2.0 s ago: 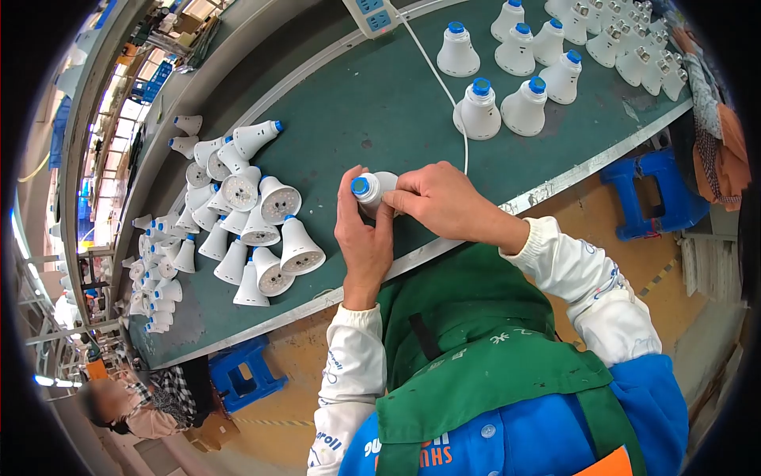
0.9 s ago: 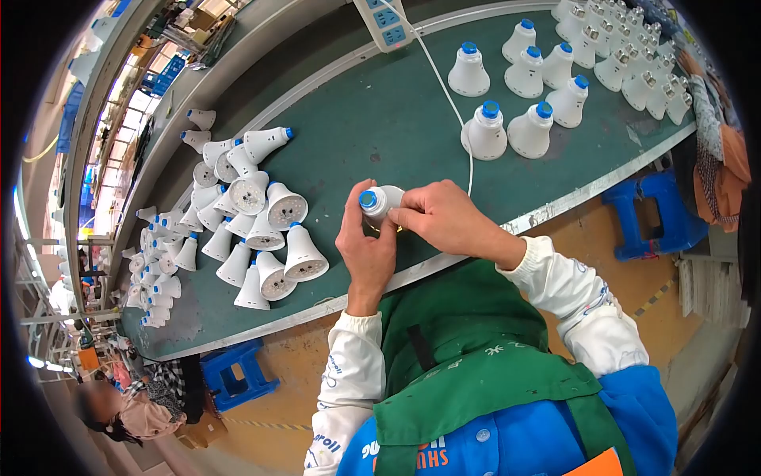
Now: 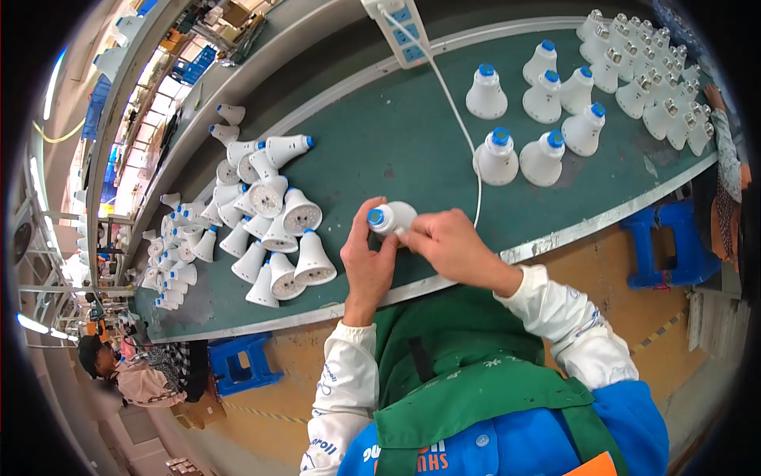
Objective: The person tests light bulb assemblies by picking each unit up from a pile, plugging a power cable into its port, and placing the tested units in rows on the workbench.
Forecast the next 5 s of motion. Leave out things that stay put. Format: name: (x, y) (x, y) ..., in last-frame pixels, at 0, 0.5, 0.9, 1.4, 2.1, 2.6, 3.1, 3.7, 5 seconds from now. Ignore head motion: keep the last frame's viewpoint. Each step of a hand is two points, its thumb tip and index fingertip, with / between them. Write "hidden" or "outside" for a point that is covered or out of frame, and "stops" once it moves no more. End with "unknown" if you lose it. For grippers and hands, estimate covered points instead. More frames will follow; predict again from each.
white power cable with plug: (459, 119) (442, 137) (434, 99) (440, 136) (441, 107) (453, 121) stops
white bulb with blue cap: (391, 220) (466, 124) stops
white bulb with blue cap: (231, 114) (231, 114) (231, 114) (240, 109) (375, 134) (386, 215) (388, 221) stops
white bulb with blue cap: (225, 134) (225, 134) (232, 131) (240, 128) (345, 168) (331, 174) stops
left hand: (395, 231)/(375, 200) (466, 135)/(448, 84) (237, 114)/(222, 103) (238, 99)/(227, 101) (374, 132)/(368, 107) (381, 215)/(364, 198) (374, 219)/(370, 199) (373, 220)/(371, 200) (400, 232)/(377, 201)
right hand: (403, 235)/(419, 247) (400, 347)/(417, 337) (388, 239)/(397, 234) (383, 211)/(386, 207) (393, 194)/(405, 199) (419, 204)/(419, 211) unknown

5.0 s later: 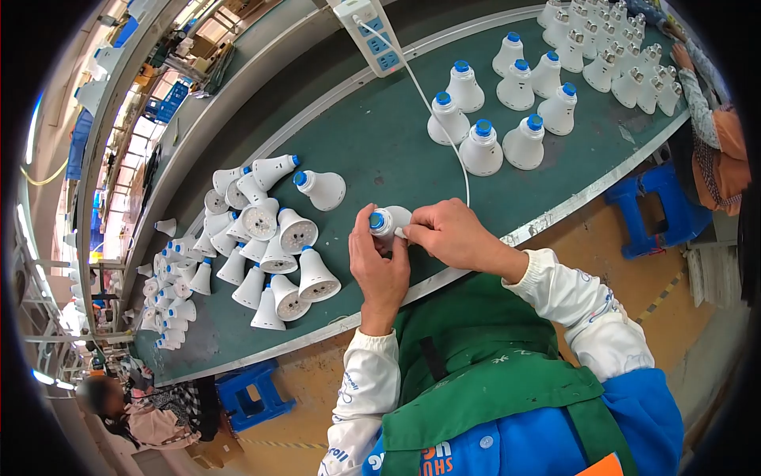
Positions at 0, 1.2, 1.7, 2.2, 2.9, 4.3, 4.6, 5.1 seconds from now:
white power cable with plug: (438, 119) (437, 119) (436, 117) (436, 119) (444, 130) (463, 100) (436, 95) (460, 114)
white bulb with blue cap: (389, 224) (388, 223) (388, 223) (388, 224) (389, 223) (484, 77) stops
white bulb with blue cap: (321, 188) (321, 188) (321, 188) (321, 188) (321, 188) (321, 188) (321, 188) (370, 210)
left hand: (398, 234)/(372, 205) (394, 232)/(370, 209) (395, 233)/(373, 208) (394, 232)/(370, 207) (388, 228)/(367, 203) (421, 80)/(416, 70) (305, 184)/(299, 158) (360, 205)/(348, 190)
right hand: (409, 229)/(416, 238) (410, 218)/(418, 230) (406, 224)/(413, 236) (408, 227)/(416, 236) (451, 253)/(466, 256) (489, 132)/(489, 145) (424, 216)/(430, 228) (405, 212)/(411, 218)

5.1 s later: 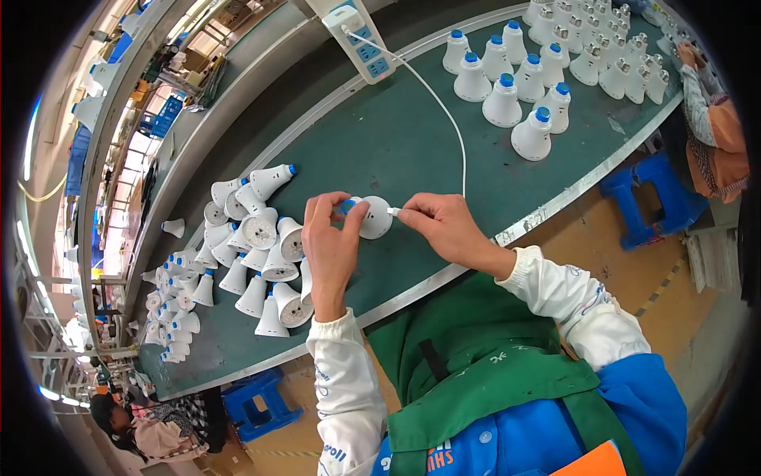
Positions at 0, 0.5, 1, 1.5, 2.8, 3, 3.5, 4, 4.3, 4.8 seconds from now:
white power cable with plug: (449, 117) (445, 119) (444, 111) (443, 112) (449, 120) (449, 119) (461, 122) (468, 59) (433, 48) (428, 83)
white bulb with blue cap: (367, 215) (371, 218) (371, 218) (369, 215) (367, 215) (366, 214) (371, 213) (473, 80) (488, 71) (488, 71)
left hand: (357, 210)/(344, 197) (361, 209)/(350, 202) (361, 210)/(351, 201) (379, 219)/(350, 197) (379, 217)/(352, 198) (379, 216)/(353, 197) (379, 218)/(350, 197) (477, 87)/(461, 58) (482, 89)/(465, 56) (314, 232)/(287, 223)
right hand: (401, 214)/(407, 220) (384, 218)/(390, 226) (380, 213)/(388, 221) (380, 212)/(391, 222) (384, 212)/(393, 220) (385, 212)/(394, 220) (411, 237)/(429, 239) (463, 165)/(470, 164) (470, 132)/(470, 134) (443, 164)/(446, 167)

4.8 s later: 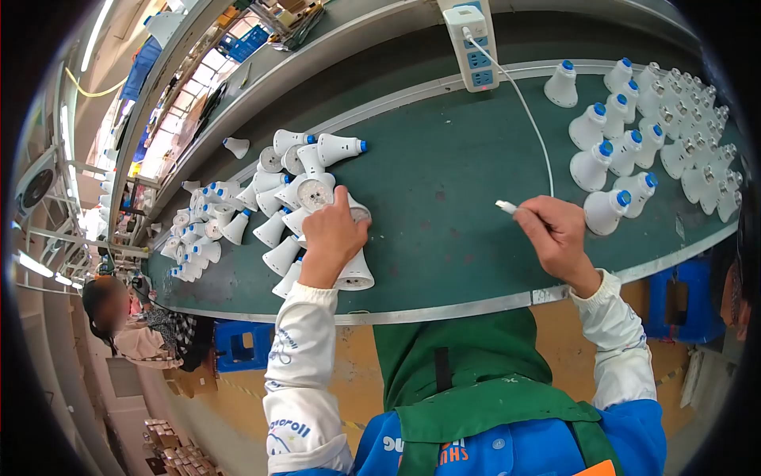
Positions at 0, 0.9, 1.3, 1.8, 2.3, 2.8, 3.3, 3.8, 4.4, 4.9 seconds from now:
white power cable with plug: (534, 125) (533, 143) (541, 149) (544, 154) (538, 156) (537, 156) (526, 133) (532, 157) (538, 161) (539, 162)
white bulb with blue cap: (353, 214) (443, 233) (450, 230) (444, 227) (442, 227) (440, 225) (440, 220) stops
left hand: (366, 218)/(343, 200) (452, 257)/(436, 206) (445, 237)/(442, 200) (434, 226)/(437, 201) (435, 226)/(436, 202) (432, 226)/(429, 191) (435, 234)/(423, 194) (439, 229)/(430, 197) stops
right hand: (518, 212)/(520, 216) (503, 226)/(497, 235) (485, 229)/(485, 238) (466, 233)/(468, 240) (457, 234)/(459, 242) (451, 228)/(453, 238) (450, 234)/(456, 244) stops

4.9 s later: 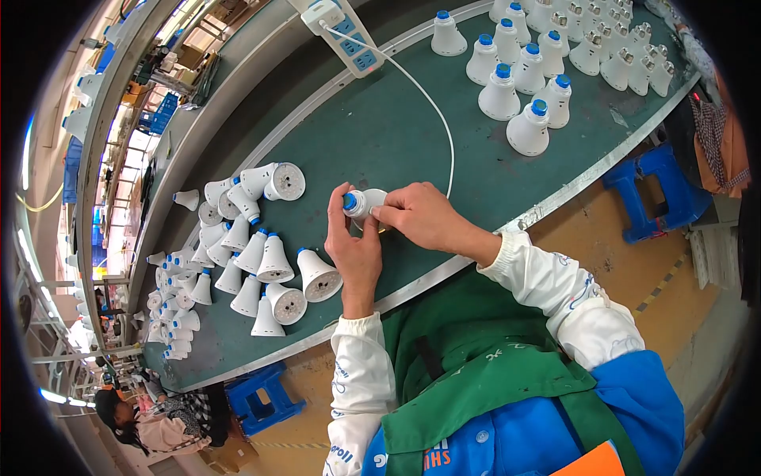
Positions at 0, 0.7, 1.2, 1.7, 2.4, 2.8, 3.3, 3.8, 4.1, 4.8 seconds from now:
white power cable with plug: (438, 111) (436, 106) (447, 113) (415, 122) (413, 112) (414, 114) (413, 116) (420, 114) (422, 115) (427, 121)
white bulb with blue cap: (364, 205) (362, 195) (450, 66) (446, 71) stops
white bulb with blue cap: (317, 275) (317, 275) (317, 275) (325, 267) (351, 237) stops
left hand: (372, 211)/(346, 186) (370, 200)/(340, 174) (455, 74)/(432, 43) (332, 262)/(306, 242) (348, 243)/(330, 214) (340, 239)/(331, 216) (339, 239)/(330, 216) (341, 239)/(331, 214) (354, 241)/(331, 215) (354, 233)/(333, 215)
right hand: (378, 211)/(386, 224) (402, 215)/(421, 226) (449, 274)/(461, 269) (402, 256)/(411, 261) (380, 228)/(388, 235) (365, 235)/(376, 242) (363, 239)/(374, 249) (357, 232)/(366, 241) (359, 234)/(368, 241) (359, 231)/(372, 238)

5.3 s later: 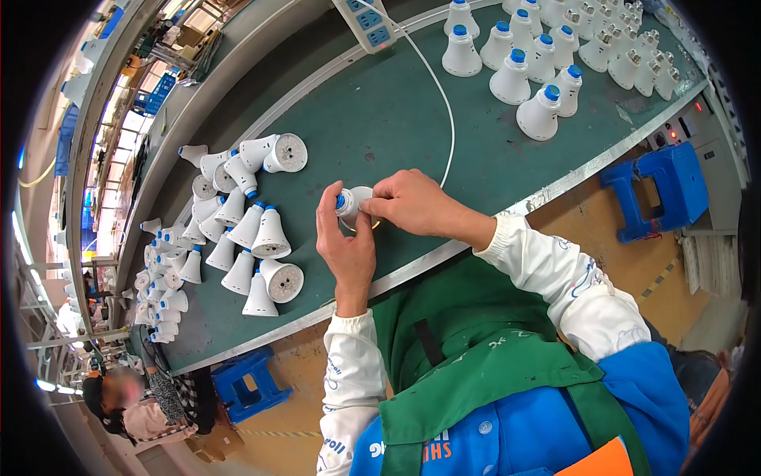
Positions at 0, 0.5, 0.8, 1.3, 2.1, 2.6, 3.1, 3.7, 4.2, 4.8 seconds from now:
white power cable with plug: (444, 95) (445, 95) (446, 96) (446, 87) (417, 49) (430, 84) (443, 94) (442, 107) (431, 100) (439, 100)
white bulb with blue cap: (356, 206) (354, 205) (355, 204) (432, 101) hidden hidden (468, 86) stops
white bulb with blue cap: (285, 154) (285, 154) (285, 154) (285, 154) (291, 154) (354, 164) (356, 220) (352, 219) stops
left hand: (360, 208)/(339, 185) (362, 209)/(338, 184) (362, 209)/(337, 182) (436, 109)/(419, 74) (277, 150)/(260, 162) (365, 148)/(347, 137) (363, 231)/(337, 182) (344, 224)/(333, 201) stops
right hand: (365, 208)/(376, 214) (367, 208)/(376, 215) (366, 209)/(375, 214) (433, 283)/(459, 277) (410, 210)/(426, 219) (413, 194)/(424, 207) (397, 203)/(407, 213) (374, 216)/(386, 228) (367, 221)/(379, 234) (358, 216)/(376, 229)

